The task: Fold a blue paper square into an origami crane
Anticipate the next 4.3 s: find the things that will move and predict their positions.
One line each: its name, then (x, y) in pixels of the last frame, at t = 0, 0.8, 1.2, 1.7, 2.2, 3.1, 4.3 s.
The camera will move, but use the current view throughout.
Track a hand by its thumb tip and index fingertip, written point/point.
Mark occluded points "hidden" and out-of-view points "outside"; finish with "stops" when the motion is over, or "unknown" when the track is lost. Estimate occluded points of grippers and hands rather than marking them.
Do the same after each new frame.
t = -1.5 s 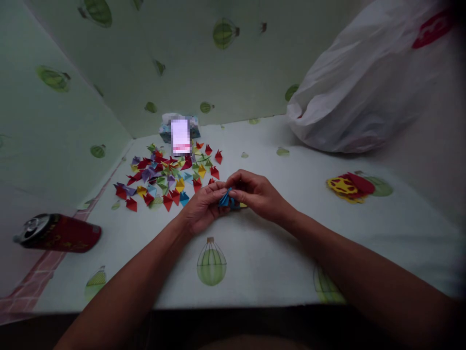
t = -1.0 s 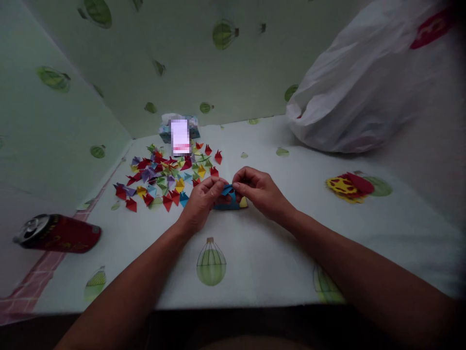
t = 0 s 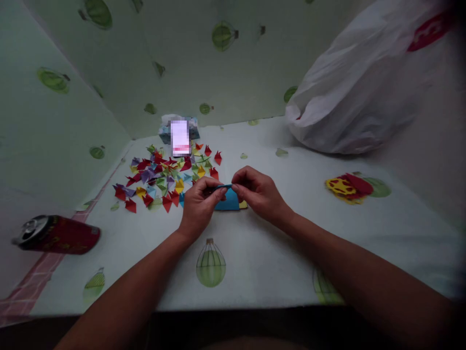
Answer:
folded blue origami paper: (226, 187) (229, 191) (229, 190) (229, 194) (228, 194) (225, 197) (219, 199)
left hand: (228, 188)/(223, 188) (231, 189)/(227, 195) (232, 192)/(226, 197) (227, 188)/(224, 197) (227, 187)/(224, 190) (222, 185)/(219, 196) (221, 183)/(219, 197)
right hand: (230, 187)/(234, 186) (230, 187)/(238, 193) (234, 179)/(235, 191) (232, 185)/(233, 195) (230, 188)/(232, 196) (227, 188)/(233, 202) (222, 199)/(231, 211)

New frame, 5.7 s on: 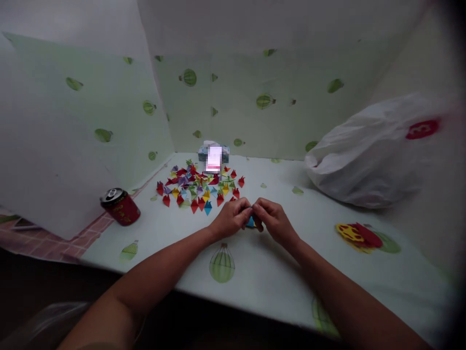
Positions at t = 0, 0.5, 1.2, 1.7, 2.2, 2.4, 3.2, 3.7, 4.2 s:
folded blue origami paper: (251, 218) (253, 217) (257, 214) (251, 213) (251, 204) (252, 204) (252, 210) (255, 206) (253, 201)
left hand: (256, 210)/(247, 216) (256, 209)/(250, 218) (261, 211)/(254, 220) (253, 205)/(249, 213) (252, 201)/(246, 210) (252, 202)/(248, 208) (254, 209)/(248, 217) (255, 207)/(250, 215) (253, 202)/(254, 208)
right hand: (252, 204)/(258, 219) (253, 202)/(258, 218) (254, 202)/(260, 217) (252, 203)/(260, 217) (252, 204)/(261, 220) (251, 204)/(256, 220) (254, 202)/(258, 215) (260, 195)/(259, 212) (256, 197)/(257, 205)

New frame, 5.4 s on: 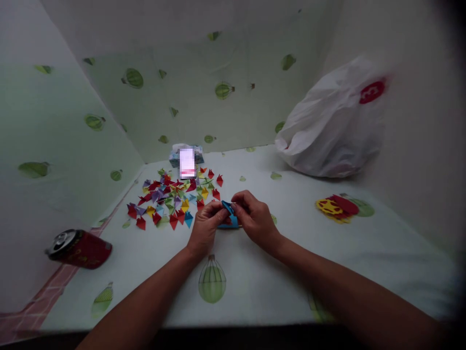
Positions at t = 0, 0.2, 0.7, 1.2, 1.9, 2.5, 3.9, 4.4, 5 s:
right hand: (232, 205)/(233, 206) (236, 206)/(236, 207) (229, 209)/(227, 209) (227, 210)/(229, 217) (228, 205)/(232, 212) (234, 200)/(237, 208) (226, 209)/(232, 213) stops

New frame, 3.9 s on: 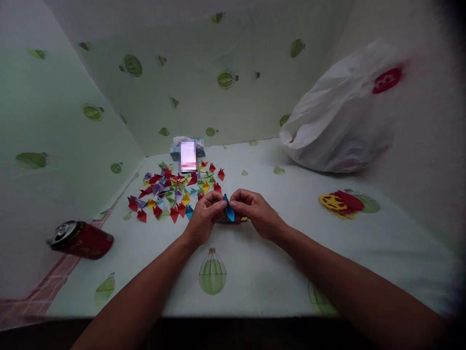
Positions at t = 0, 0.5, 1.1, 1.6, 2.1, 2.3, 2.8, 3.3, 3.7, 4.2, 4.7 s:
left hand: (227, 202)/(222, 202) (230, 205)/(223, 202) (231, 205)/(226, 205) (232, 207)/(226, 206) (230, 205)/(225, 205) (229, 203)/(224, 203) (222, 198)/(219, 199) (223, 199)/(218, 203) (228, 204)/(220, 204) (213, 194)/(210, 193) (220, 204)/(221, 201)

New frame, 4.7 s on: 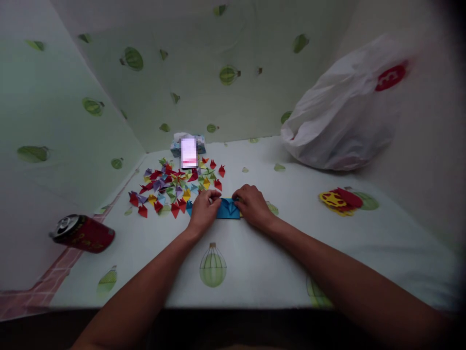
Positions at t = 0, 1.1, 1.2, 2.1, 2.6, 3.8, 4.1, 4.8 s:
left hand: (220, 200)/(222, 197) (227, 192)/(225, 197) (227, 192)/(226, 196) (233, 203)/(226, 195) (231, 203)/(226, 197) (233, 201)/(230, 202) (231, 201)/(229, 203) (230, 199)/(227, 205)
right hand: (236, 203)/(232, 201) (230, 201)/(230, 198) (231, 200)/(231, 196) (231, 198)/(234, 201) (237, 200)/(239, 204) (235, 196)/(236, 198) (236, 192)/(236, 199) (236, 191)/(235, 199)

